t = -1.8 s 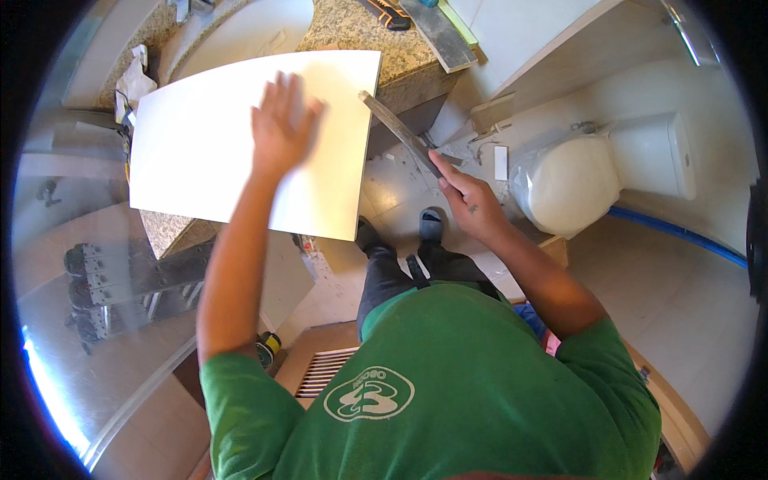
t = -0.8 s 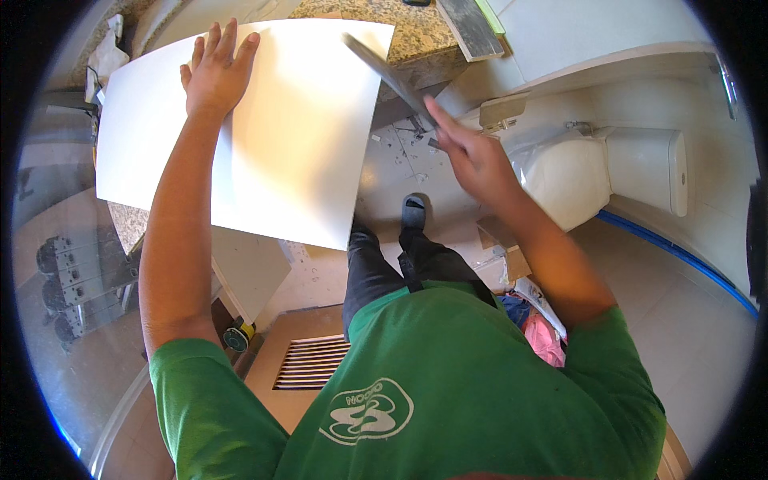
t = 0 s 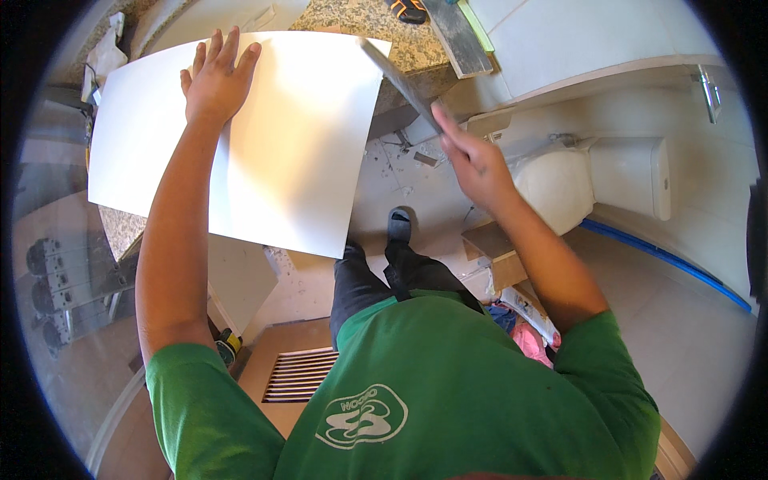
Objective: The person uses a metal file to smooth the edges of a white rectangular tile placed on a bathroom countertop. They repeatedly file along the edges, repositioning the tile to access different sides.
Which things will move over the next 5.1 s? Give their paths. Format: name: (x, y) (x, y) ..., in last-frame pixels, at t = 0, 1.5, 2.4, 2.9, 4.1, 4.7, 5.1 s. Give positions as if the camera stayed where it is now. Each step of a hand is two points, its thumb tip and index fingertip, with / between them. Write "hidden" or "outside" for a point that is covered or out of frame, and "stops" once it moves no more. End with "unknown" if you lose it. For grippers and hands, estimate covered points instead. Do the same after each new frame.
metal file with black handle: (418, 103) (421, 93) (410, 60) (398, 51) (459, 99) (467, 125) (415, 114)
right hand: (441, 140)/(435, 105) (444, 136)/(434, 101) (438, 111)/(423, 72) (427, 95)/(407, 59) (464, 134)/(463, 101) (475, 163)/(475, 132) (439, 157)/(429, 119)

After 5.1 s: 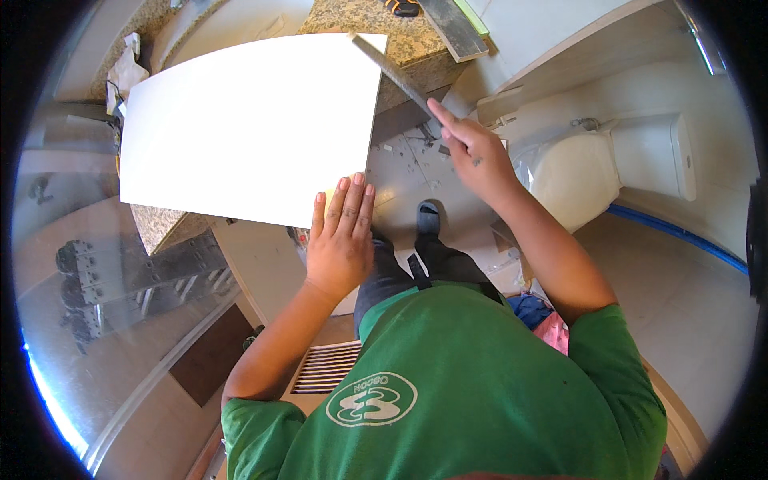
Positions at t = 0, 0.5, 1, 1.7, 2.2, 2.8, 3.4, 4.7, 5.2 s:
metal file with black handle: (419, 100) (398, 119) (402, 112) (405, 164) (411, 154) (456, 164) (514, 197) (506, 173) (453, 148)
left hand: (363, 235)/(368, 186) (353, 215)/(368, 183) (354, 215)/(363, 179) (356, 215)/(360, 193) (358, 217)/(366, 189) (366, 225)/(364, 175) (386, 41)/(379, 7) (326, 263)/(315, 235) (296, 211)/(288, 199)
right hand: (446, 139)/(432, 102) (433, 160)/(413, 122) (432, 152)/(412, 113) (442, 210)/(416, 174) (448, 195)/(418, 157) (473, 209)/(468, 176) (520, 237)/(522, 213) (511, 198)/(508, 169) (465, 168)/(463, 153)

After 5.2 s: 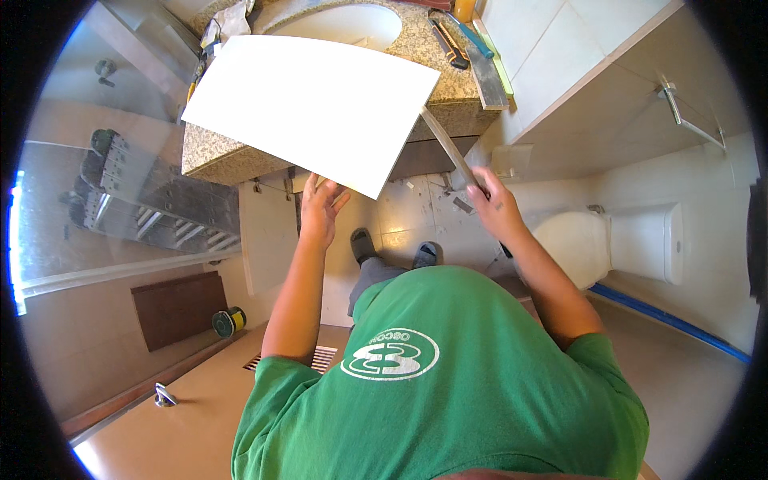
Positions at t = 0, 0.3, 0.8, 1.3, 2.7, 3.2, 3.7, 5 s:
metal file with black handle: (464, 170) (446, 149) (434, 141) (422, 171) hidden (515, 250) (499, 217) (530, 259)
left hand: (330, 181)/(325, 173) (339, 171)/(342, 173) (341, 171)/(342, 177) (343, 173)/(347, 174) (435, 92)/(440, 62) (378, 207)/(391, 170) (354, 216)/(349, 233) (350, 238)/(346, 245)
right hand: (470, 187)/(471, 178) (453, 166)/(451, 150) (440, 156)/(441, 143) (433, 190)/(431, 178) (520, 307)/(520, 299) (519, 267)/(519, 260) (503, 236)/(505, 245) (513, 264)/(517, 272)

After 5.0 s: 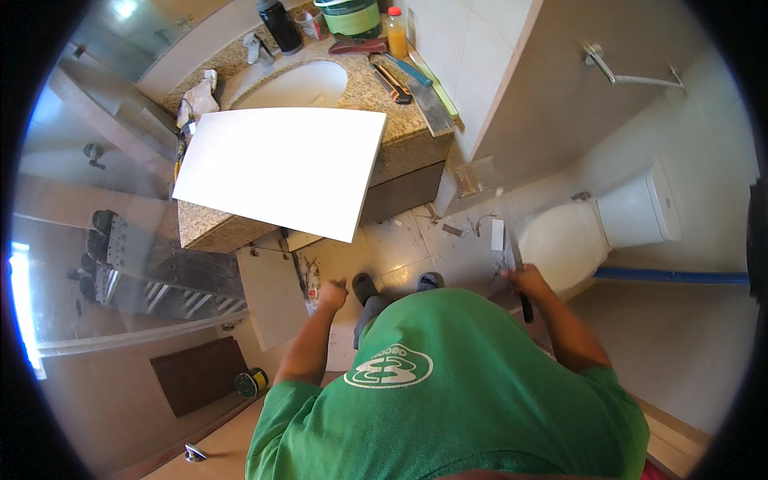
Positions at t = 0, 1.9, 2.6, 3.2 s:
metal file with black handle: (518, 264) hidden (456, 219) (407, 193)
left hand: (347, 283)/(345, 291) (346, 246)/(324, 220) (247, 230)/(239, 200) (236, 208)/(235, 182)
right hand: (502, 273)/(508, 280) (527, 310)/(531, 310) (438, 241)/(439, 240) (378, 205)/(392, 191)

